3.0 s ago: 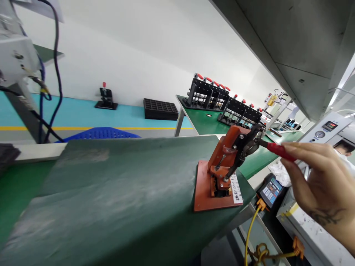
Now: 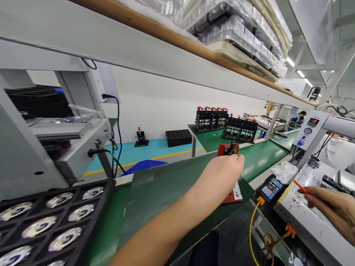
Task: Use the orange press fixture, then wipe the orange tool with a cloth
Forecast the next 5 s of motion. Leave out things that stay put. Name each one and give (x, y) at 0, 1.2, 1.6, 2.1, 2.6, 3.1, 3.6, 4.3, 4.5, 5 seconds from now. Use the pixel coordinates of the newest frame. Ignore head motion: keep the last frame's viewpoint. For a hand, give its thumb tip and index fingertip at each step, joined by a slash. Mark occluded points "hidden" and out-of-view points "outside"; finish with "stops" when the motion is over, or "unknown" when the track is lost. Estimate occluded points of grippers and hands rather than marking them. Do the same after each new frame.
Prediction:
red-handled lever of the orange press: (235, 151) (238, 132) stops
left hand: (233, 166)/(236, 170) (235, 135)/(245, 136) (235, 135)/(246, 133) stops
right hand: (304, 199)/(298, 196) (248, 153)/(247, 153) (246, 152)/(244, 155) (247, 151)/(246, 156) (248, 150)/(247, 154) (248, 150)/(247, 155) (248, 150)/(247, 155) (247, 151)/(245, 155) stops

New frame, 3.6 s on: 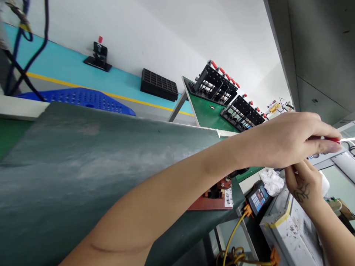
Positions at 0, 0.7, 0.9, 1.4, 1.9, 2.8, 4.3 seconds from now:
red-handled lever of the orange press: (333, 140) (333, 140) (333, 140) (334, 139) (334, 140) (334, 140) (279, 172)
left hand: (349, 150)/(341, 147) (342, 147)/(342, 148) (344, 149)/(342, 151) (346, 149)/(342, 147) (340, 147)/(341, 147) (339, 146)/(343, 152) (284, 207)/(287, 207)
right hand: (286, 161)/(284, 168) (285, 163)/(281, 166) (285, 162)/(282, 165) (284, 162)/(285, 170) (284, 162)/(285, 170) (285, 164)/(286, 171) (310, 164)/(303, 161)

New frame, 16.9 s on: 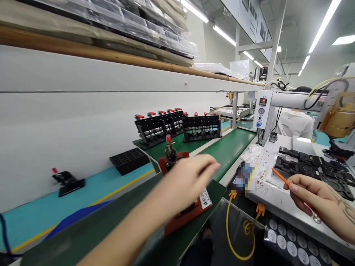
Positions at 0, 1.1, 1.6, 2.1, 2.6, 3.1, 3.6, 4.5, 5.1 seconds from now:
thin orange tool: (283, 179) hidden hidden hidden (258, 196) (265, 220) (265, 218) (270, 227) (270, 232)
white cloth: (252, 154) (246, 133) (239, 134) (252, 187) (256, 206) (247, 197) (253, 215) (254, 222) (246, 218)
left hand: (218, 164)/(216, 173) (243, 124)/(243, 126) (234, 124)/(236, 127) (239, 169)/(238, 173) (260, 209)/(252, 186) (250, 194)/(242, 183) (252, 212)/(249, 197) (255, 220)/(247, 204) (246, 211)/(238, 200)

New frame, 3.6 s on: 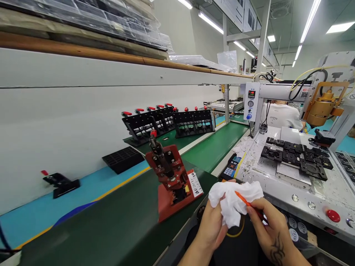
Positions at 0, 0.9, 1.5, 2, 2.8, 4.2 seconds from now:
thin orange tool: (245, 200) (247, 207) (248, 212) (248, 212) (249, 211) (252, 212)
white cloth: (233, 199) (232, 204) (225, 201) (225, 203) (229, 213) (223, 212)
left hand: (231, 196)/(231, 184) (233, 201)/(229, 190) (226, 195)/(220, 186) (223, 193)/(218, 183) (236, 208)/(232, 196) (224, 202)/(219, 194)
right hand: (249, 210)/(244, 208) (253, 219)/(247, 217) (251, 222)/(248, 223) (254, 225)/(250, 222) (254, 219)/(249, 230) (257, 218)/(255, 231)

